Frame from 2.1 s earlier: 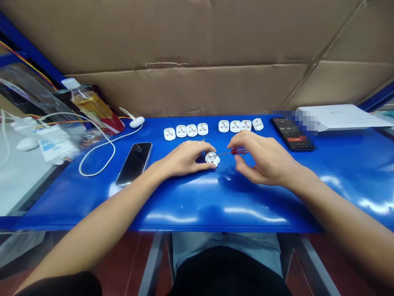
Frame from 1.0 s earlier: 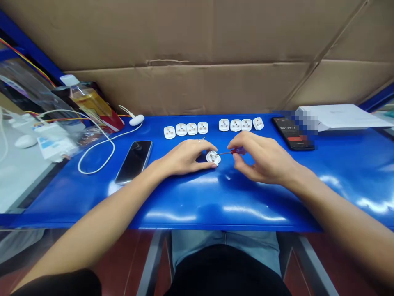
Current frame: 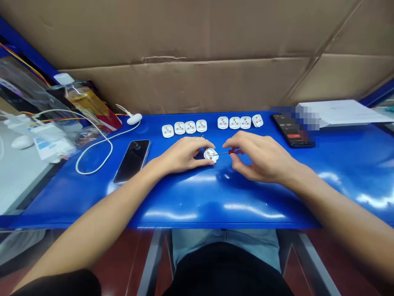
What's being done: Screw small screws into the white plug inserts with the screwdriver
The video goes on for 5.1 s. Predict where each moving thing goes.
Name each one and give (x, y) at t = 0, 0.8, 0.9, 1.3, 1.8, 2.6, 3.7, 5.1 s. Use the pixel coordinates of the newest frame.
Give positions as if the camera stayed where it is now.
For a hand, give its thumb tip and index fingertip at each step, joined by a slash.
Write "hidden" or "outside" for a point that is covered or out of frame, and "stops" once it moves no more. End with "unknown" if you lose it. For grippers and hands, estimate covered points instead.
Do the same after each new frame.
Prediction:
red-handled screwdriver: (233, 151) (238, 141) (238, 141) (240, 149) (238, 147) (236, 149) (235, 146) (235, 145)
left hand: (216, 164)/(216, 151) (203, 139)/(202, 140) (202, 141)/(202, 141) (198, 136)/(205, 134) (211, 166)/(217, 148) (212, 163)/(216, 149) stops
right hand: (235, 155)/(225, 150) (240, 145)/(232, 135) (240, 144)/(232, 133) (239, 148)/(230, 138) (235, 149)/(226, 140) (234, 153)/(228, 150) (232, 150)/(231, 145) (238, 149)/(227, 143)

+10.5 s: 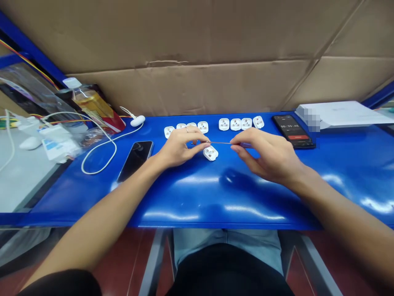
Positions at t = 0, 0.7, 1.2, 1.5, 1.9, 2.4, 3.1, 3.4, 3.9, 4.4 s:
red-handled screwdriver: (235, 144) (235, 147) (234, 153) (233, 153) (233, 154) (233, 150) stops
left hand: (209, 144)/(210, 145) (199, 140)/(202, 137) (209, 162)/(215, 139) (211, 162)/(217, 146) stops
right hand: (235, 149)/(230, 147) (234, 151)/(231, 147) (231, 155)/(226, 149) (229, 156)/(223, 148) (227, 155)/(228, 150) (229, 156)/(225, 144) (232, 154)/(226, 147) (232, 151)/(230, 148) (233, 152)/(229, 146) (234, 154)/(226, 142)

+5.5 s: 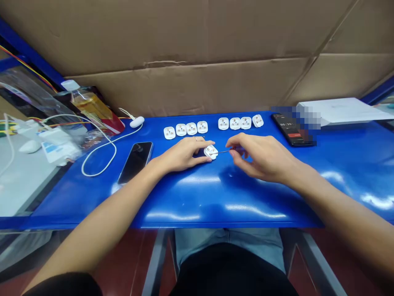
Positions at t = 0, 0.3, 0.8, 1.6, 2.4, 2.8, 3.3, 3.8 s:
white plug insert: (211, 152) (211, 152) (210, 152) (204, 148) (204, 142) (212, 121) stops
left hand: (212, 160)/(218, 146) (212, 160)/(218, 146) (212, 158)/(217, 136) (201, 141)/(203, 138) (213, 151)/(211, 135) (214, 129)/(220, 115) (216, 132)/(219, 119) (221, 125)/(222, 114)

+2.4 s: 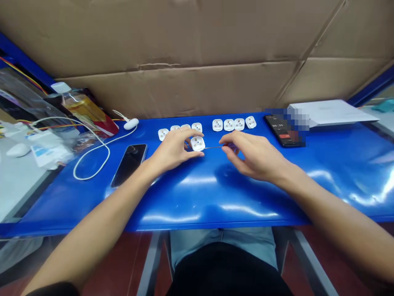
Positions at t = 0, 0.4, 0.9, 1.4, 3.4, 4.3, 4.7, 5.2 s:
white plug insert: (198, 144) (206, 124) (208, 128) (207, 126) stops
white plug insert: (217, 125) (217, 125) (217, 125) (217, 125) hidden (204, 157) stops
left hand: (206, 153)/(204, 137) (208, 131)/(213, 118) (210, 134)/(212, 121) (215, 127)/(216, 116) unknown
right hand: (226, 150)/(221, 146) (226, 149)/(220, 147) (224, 151)/(219, 148) (224, 152)/(219, 148) (220, 155)/(220, 153) (218, 156)/(218, 154) (223, 153)/(215, 148) (223, 157)/(214, 153)

